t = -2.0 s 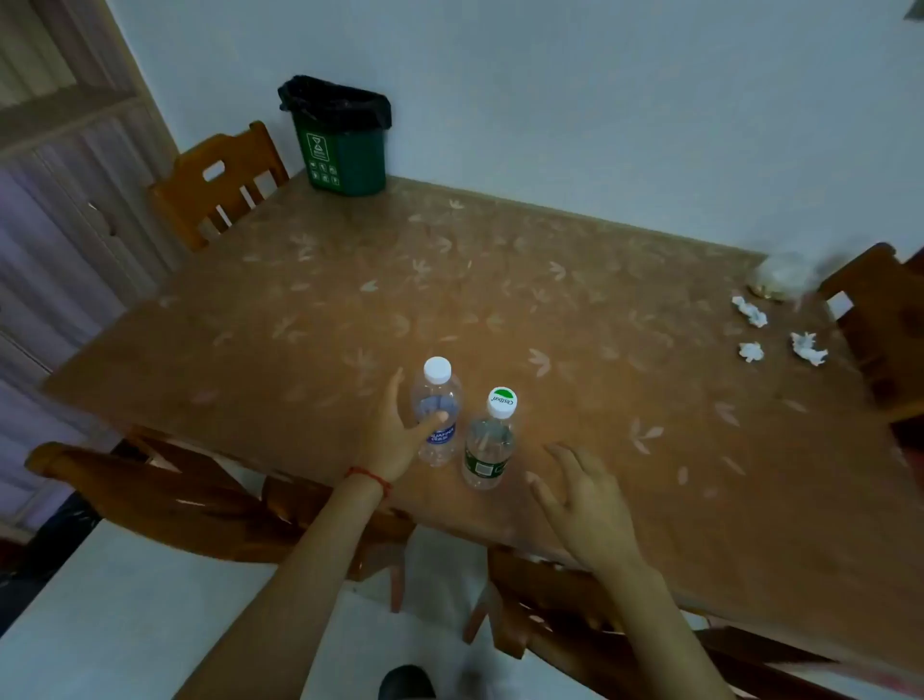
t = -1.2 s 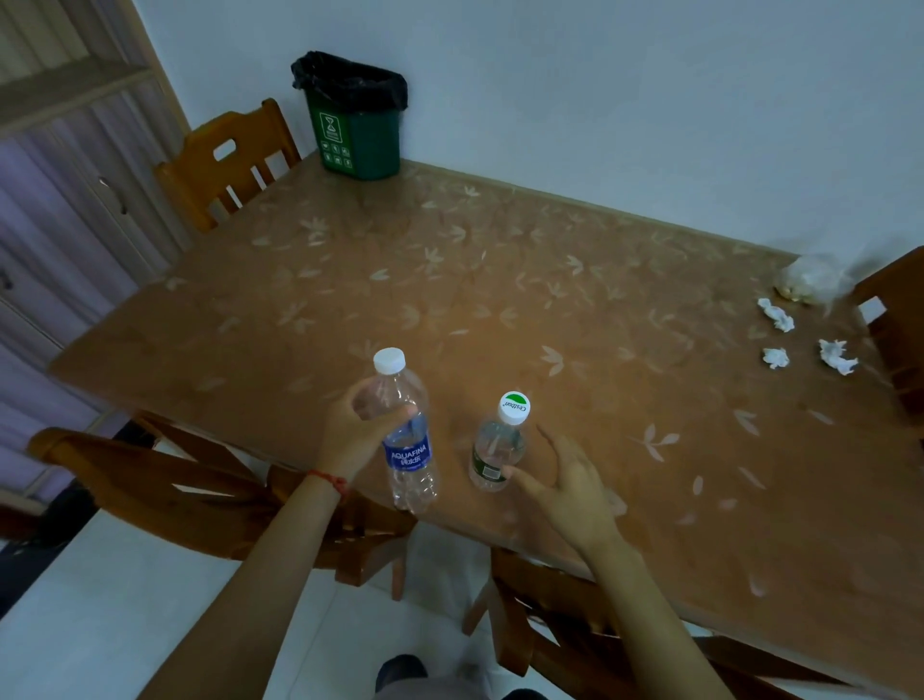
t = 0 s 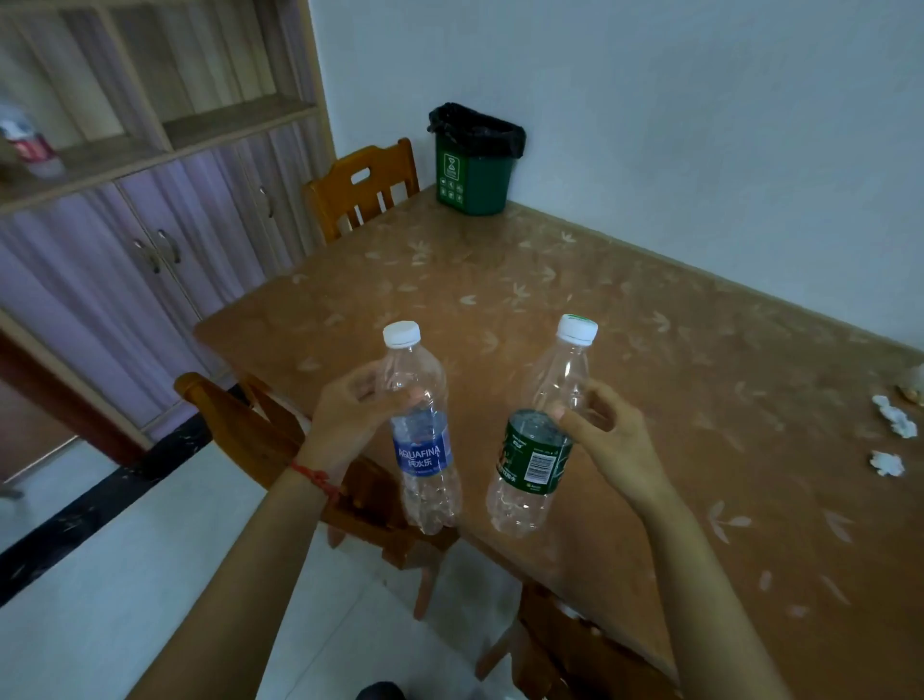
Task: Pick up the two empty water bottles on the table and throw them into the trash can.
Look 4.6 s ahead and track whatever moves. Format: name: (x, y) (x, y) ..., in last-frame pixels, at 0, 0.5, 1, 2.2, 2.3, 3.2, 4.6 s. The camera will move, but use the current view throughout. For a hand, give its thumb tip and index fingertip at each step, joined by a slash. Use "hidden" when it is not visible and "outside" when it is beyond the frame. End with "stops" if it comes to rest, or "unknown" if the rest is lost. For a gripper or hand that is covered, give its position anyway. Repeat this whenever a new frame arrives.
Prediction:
clear Aquafina bottle with blue label: (420, 430) (327, 478) (111, 660) outside outside outside (110, 254)
clear bottle with green label: (540, 430) (465, 443) (272, 551) outside outside outside (125, 249)
left hand: (423, 389)/(416, 365) (306, 440)/(295, 406) outside outside outside outside (66, 181)/(89, 184)
right hand: (549, 409)/(555, 379) (471, 419)/(465, 396) (214, 550)/(207, 516) outside outside outside (74, 189)/(103, 201)

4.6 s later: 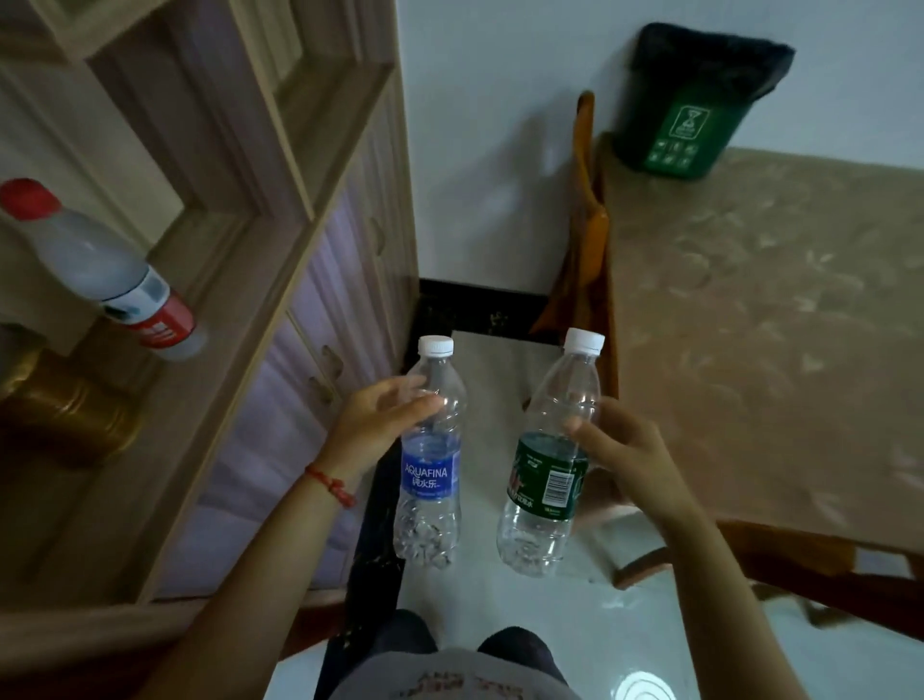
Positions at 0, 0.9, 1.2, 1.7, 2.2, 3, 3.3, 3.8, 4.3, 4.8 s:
clear Aquafina bottle with blue label: (430, 453) (464, 219) (467, 152) (479, 100) (512, 72) (589, 42) (602, 54) (608, 52) (613, 40) (637, 12)
clear bottle with green label: (552, 455) (541, 203) (535, 147) (535, 89) (564, 52) (628, 44) (670, 11) outside (699, 31) (699, 31)
left hand: (446, 396)/(432, 374) (471, 172)/(463, 166) (471, 115)/(472, 105) (487, 63)/(489, 63) (523, 41)/(524, 38) (617, 2)/(618, 29) (631, 21)/(631, 31) (636, 18)/(638, 28) (641, 5)/(642, 16) outside
right hand: (567, 423)/(557, 409) (549, 170)/(544, 175) (545, 121)/(541, 125) (545, 64)/(544, 80) (578, 25)/(572, 46) (655, 28)/(649, 41) (705, 2)/(694, 9) outside (731, 1)/(763, 21) (654, 79)/(685, 89)

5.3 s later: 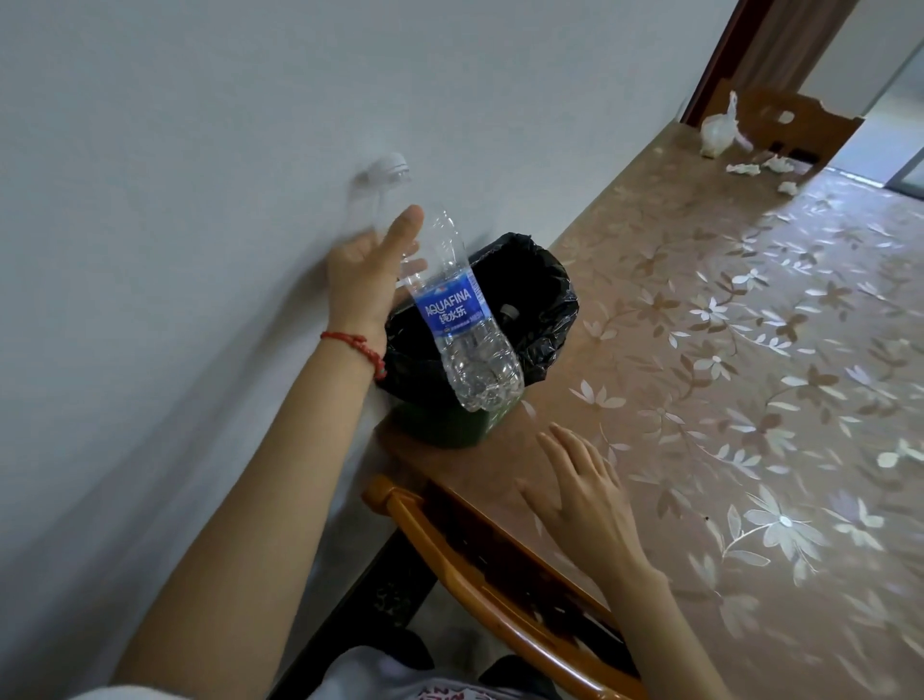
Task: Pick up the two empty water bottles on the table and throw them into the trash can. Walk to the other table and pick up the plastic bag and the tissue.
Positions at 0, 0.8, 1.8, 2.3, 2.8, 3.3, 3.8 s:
clear Aquafina bottle with blue label: (446, 293) (439, 342) (439, 342) (439, 342) hidden hidden hidden
left hand: (419, 211)/(412, 239) (429, 277)/(389, 262) (529, 518)/(514, 466) (664, 597)/(649, 534) outside outside outside
right hand: (518, 477)/(540, 440) (512, 495)/(531, 461) (589, 557)/(627, 520) outside outside outside unknown

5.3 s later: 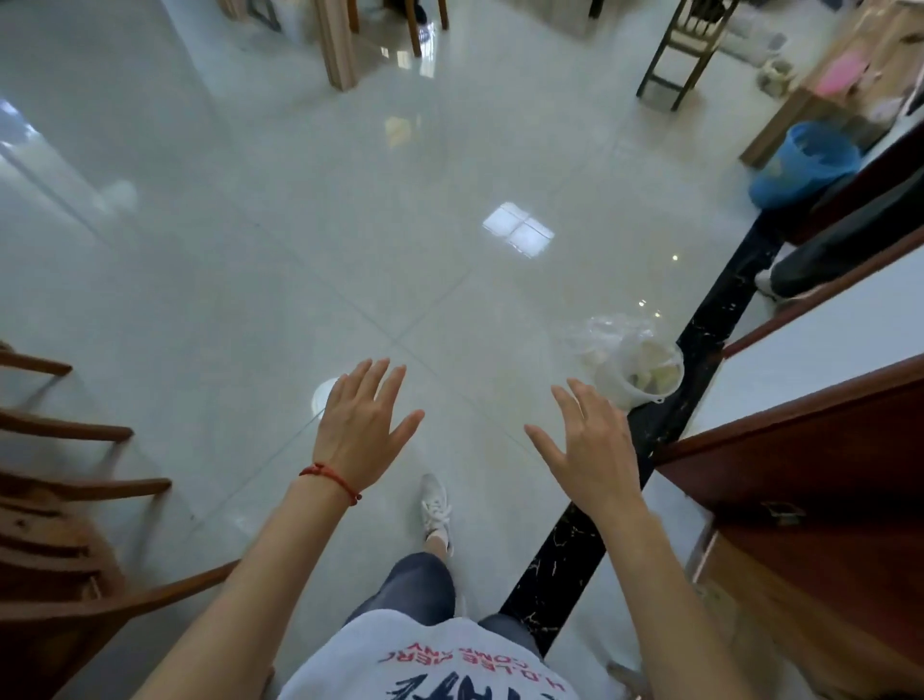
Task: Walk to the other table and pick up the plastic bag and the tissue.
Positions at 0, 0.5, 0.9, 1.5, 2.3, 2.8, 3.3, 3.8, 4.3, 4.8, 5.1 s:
left hand: (417, 410)/(394, 384) (355, 249)/(336, 268) (271, 202)/(254, 236) (179, 102)/(168, 144) outside/(3, 21) outside outside outside outside outside outside
right hand: (533, 428)/(560, 398) (453, 257)/(473, 242) (361, 180)/(371, 170) (259, 91)/(269, 90) outside outside outside outside outside outside outside

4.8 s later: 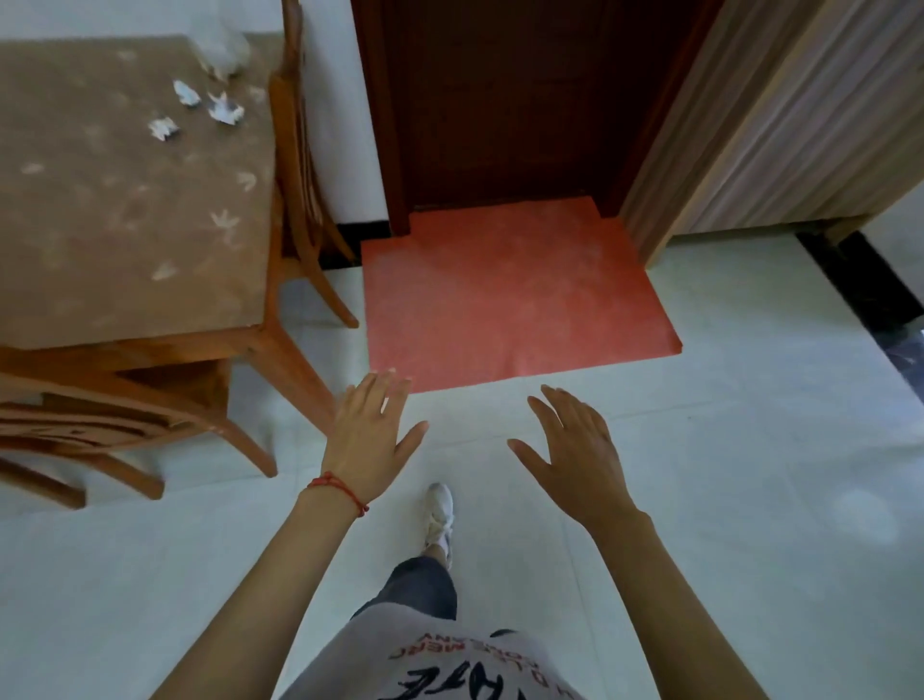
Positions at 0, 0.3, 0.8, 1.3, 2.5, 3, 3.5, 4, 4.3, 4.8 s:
left hand: (427, 409)/(399, 404) (424, 281)/(402, 283) (433, 152)/(409, 163) (412, 58)/(392, 84) outside (259, 10)/(237, 30) (215, 40)/(188, 72) (237, 105)/(213, 113) (231, 108)/(222, 124) (228, 106)/(222, 115)
right hand: (511, 437)/(532, 404) (492, 304)/(515, 294) (490, 165)/(504, 163) (460, 69)/(470, 74) outside outside outside (235, 3)/(227, 14) (235, 9)/(230, 24) (230, 13)/(225, 25)

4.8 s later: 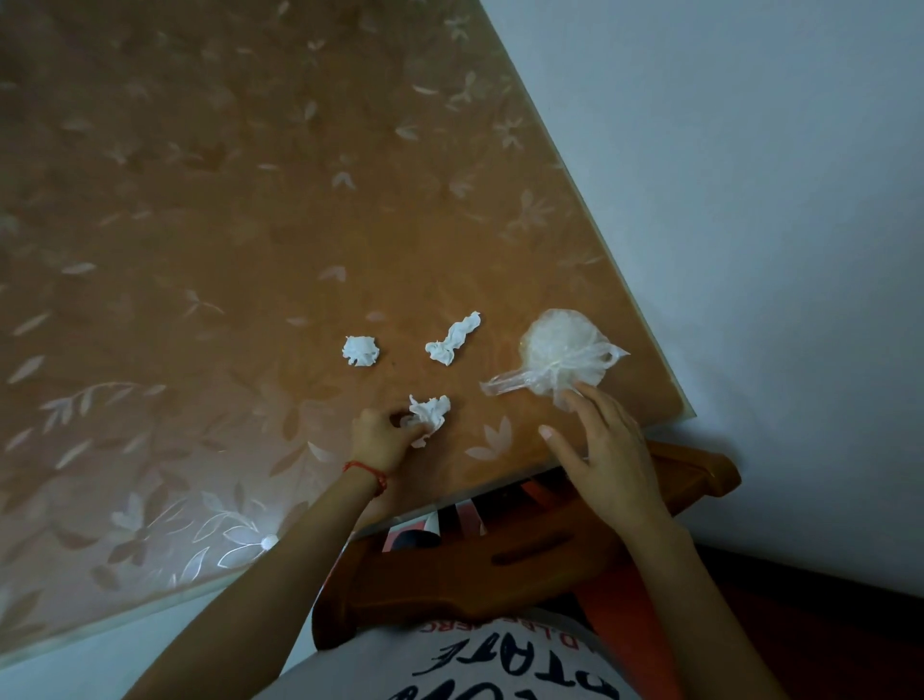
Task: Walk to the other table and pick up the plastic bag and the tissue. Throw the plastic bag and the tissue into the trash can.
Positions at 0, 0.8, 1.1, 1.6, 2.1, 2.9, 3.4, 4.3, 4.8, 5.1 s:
crumpled white tissue: (427, 414) (420, 400) (414, 401) (388, 400) (313, 412) (162, 655) outside outside outside outside
knotted translucent plastic bag: (564, 355) (556, 354) (547, 358) (516, 365) (461, 375) (306, 485) outside outside outside outside
left hand: (429, 423)/(419, 413) (427, 405)/(416, 402) (421, 408)/(410, 404) (396, 408)/(383, 400) (325, 418)/(312, 411) (187, 648)/(175, 659) outside outside outside outside
right hand: (541, 423)/(556, 388) (541, 348)/(589, 313) (539, 346)/(567, 327) (522, 348)/(533, 332) (467, 360)/(474, 338) (294, 468)/(290, 437) outside outside outside outside

